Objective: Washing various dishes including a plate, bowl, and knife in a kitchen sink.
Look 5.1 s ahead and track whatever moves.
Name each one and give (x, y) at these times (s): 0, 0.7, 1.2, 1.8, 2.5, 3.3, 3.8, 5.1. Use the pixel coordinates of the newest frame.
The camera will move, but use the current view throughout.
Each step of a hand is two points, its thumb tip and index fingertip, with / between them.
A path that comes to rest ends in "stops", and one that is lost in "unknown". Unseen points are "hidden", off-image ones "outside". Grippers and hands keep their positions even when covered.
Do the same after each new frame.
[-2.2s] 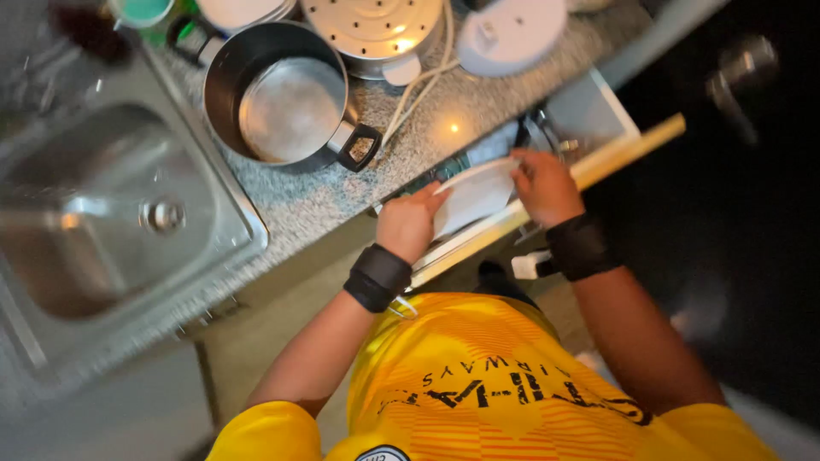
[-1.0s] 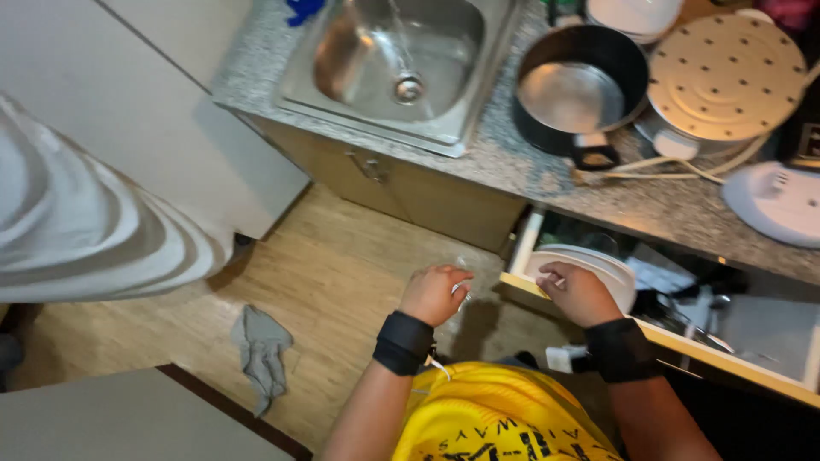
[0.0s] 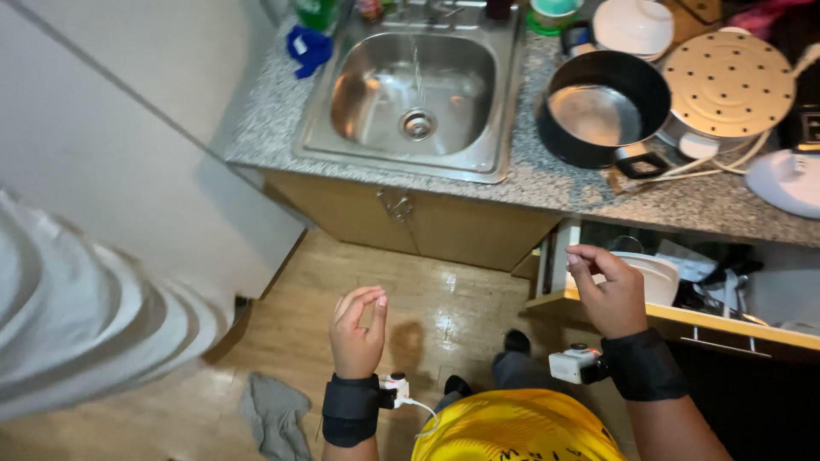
black two-handled pot: (603, 108) (603, 108) (604, 117) (590, 137) (566, 179) (475, 200) (313, 206) (229, 95)
left hand: (383, 299)/(380, 295) (523, 168)/(520, 164) (553, 139)/(551, 138) (513, 131)/(510, 131) (515, 175)/(504, 171) (427, 224)/(417, 225) (272, 247)/(268, 245) (201, 126)/(202, 127)
right hand: (571, 260)/(571, 250) (646, 191)/(646, 183) (640, 185)/(661, 172) (605, 217)/(627, 210) (632, 254)/(634, 248) (559, 249)/(554, 245) (398, 215)/(396, 214) (285, 113)/(286, 118)

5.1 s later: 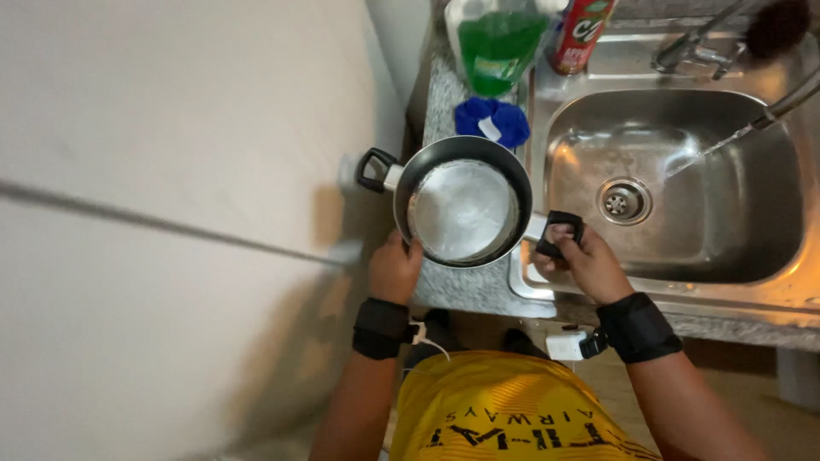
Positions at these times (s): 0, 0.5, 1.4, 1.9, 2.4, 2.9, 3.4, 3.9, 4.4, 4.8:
black two-handled pot: (463, 201) (484, 166) stops
blue-handled knife: outside outside outside outside outside outside outside outside (818, 265) (802, 267)
left hand: (418, 240)/(410, 235) (433, 189)/(425, 179) (745, 405)/(743, 377) (817, 422)/(812, 390) outside outside outside outside/(802, 322) (799, 390)/(782, 353) outside
right hand: (559, 235)/(553, 237) (571, 222)/(564, 223) outside outside outside (797, 275)/(811, 244) (809, 282)/outside (796, 356)/(808, 310) (808, 361)/outside outside

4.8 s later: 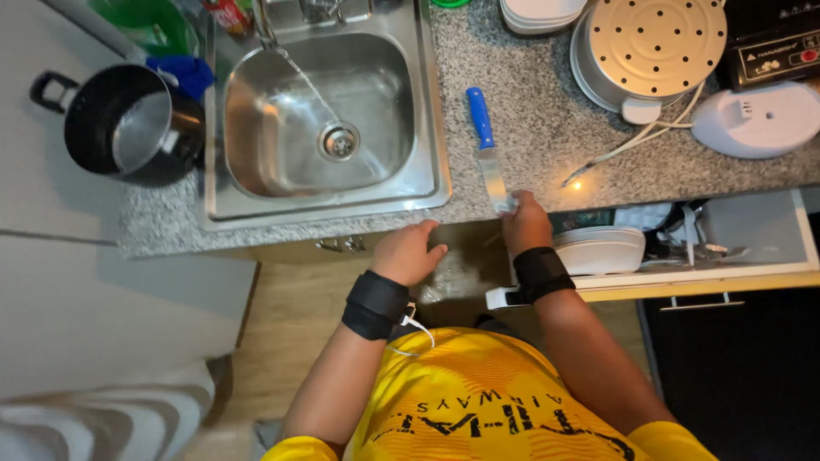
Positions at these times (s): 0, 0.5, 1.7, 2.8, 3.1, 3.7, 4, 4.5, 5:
blue-handled knife: (487, 147) (485, 145) (336, 154) (301, 110) (294, 110) (294, 105) (290, 110) (300, 107) (330, 94)
left hand: (444, 249)/(434, 225) (461, 269)/(443, 246) (279, 304)/(268, 282) (272, 100)/(268, 87) (284, 87)/(285, 99) (278, 76)/(279, 74) (279, 76)/(278, 74) (291, 82)/(288, 79) (326, 115)/(326, 104)
right hand: (504, 214)/(515, 196) (502, 215)/(516, 206) (386, 187)/(381, 194) (293, 81)/(294, 80) (290, 85)/(287, 79) (287, 79)/(285, 70) (285, 81)/(284, 72) (286, 75)/(288, 69) (338, 46)/(342, 39)

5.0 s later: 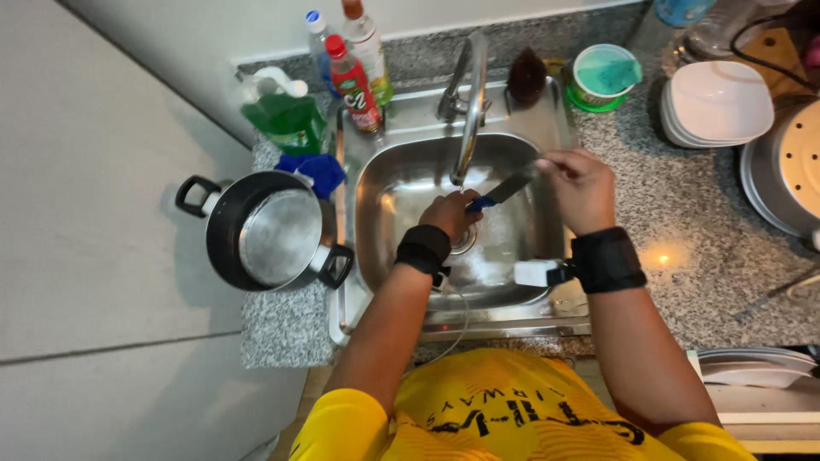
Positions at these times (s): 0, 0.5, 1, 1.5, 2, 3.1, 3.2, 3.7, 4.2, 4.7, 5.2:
blue-handled knife: (493, 197) (498, 197) (465, 193) (468, 185) (466, 189) (469, 195) (469, 196) (472, 196) (477, 201) (470, 206) (477, 250)
left hand: (481, 215)/(478, 203) (470, 206)/(464, 190) (478, 205)/(466, 182) (477, 190)/(471, 185) (472, 188)/(462, 180) (468, 190)/(454, 152) (469, 190)/(453, 148) (473, 193)/(436, 136) (470, 198)/(443, 142) (450, 217)/(438, 178) (442, 256)/(444, 233)
right hand: (539, 166)/(542, 159) (615, 196)/(615, 197) (480, 205)/(481, 192) (471, 197)/(471, 176) (466, 197)/(461, 175) (468, 194)/(467, 172) (469, 193)/(467, 173) (472, 196)/(471, 175) (480, 193)/(490, 179) (499, 199)/(515, 185) (495, 257)/(515, 242)

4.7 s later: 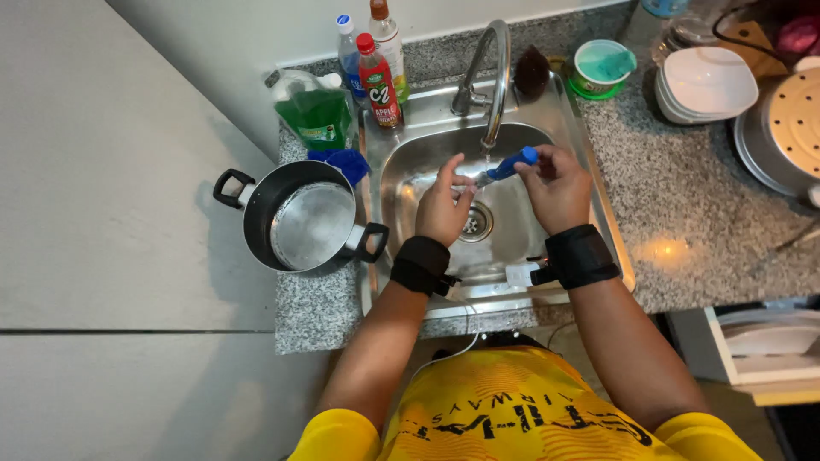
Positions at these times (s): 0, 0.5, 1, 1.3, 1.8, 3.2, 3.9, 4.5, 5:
blue-handled knife: (492, 175) (507, 206) (536, 259) (588, 298) (629, 332) (386, 288) (769, 385) outside outside
left hand: (473, 189)/(460, 154) (469, 225)/(468, 204) (517, 257)/(513, 238) (567, 292)/(561, 268) (627, 364)/(616, 353) (420, 355)/(412, 319) (720, 460)/(736, 406) outside outside
right hand: (519, 165)/(532, 152) (524, 210)/(541, 194) (560, 263)/(575, 244) (627, 310)/(644, 289) (668, 372)/(693, 361) (424, 372)/(427, 345) outside/(728, 446) outside outside

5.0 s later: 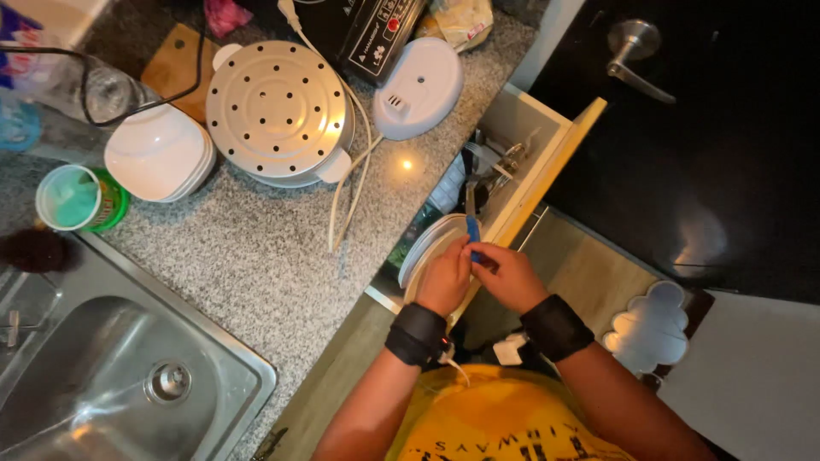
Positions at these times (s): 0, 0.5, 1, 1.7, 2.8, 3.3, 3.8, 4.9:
blue-handled knife: (471, 220) (494, 211) (510, 186) (498, 186) hidden hidden hidden outside
left hand: (466, 252)/(466, 238) (492, 218)/(486, 205) (517, 225)/(495, 217) (471, 282)/(447, 277) outside outside outside outside
right hand: (471, 265)/(469, 246) (491, 223)/(486, 212) (536, 167)/(529, 161) (494, 175)/(500, 168) (405, 382)/(394, 356) outside outside outside/(253, 441)

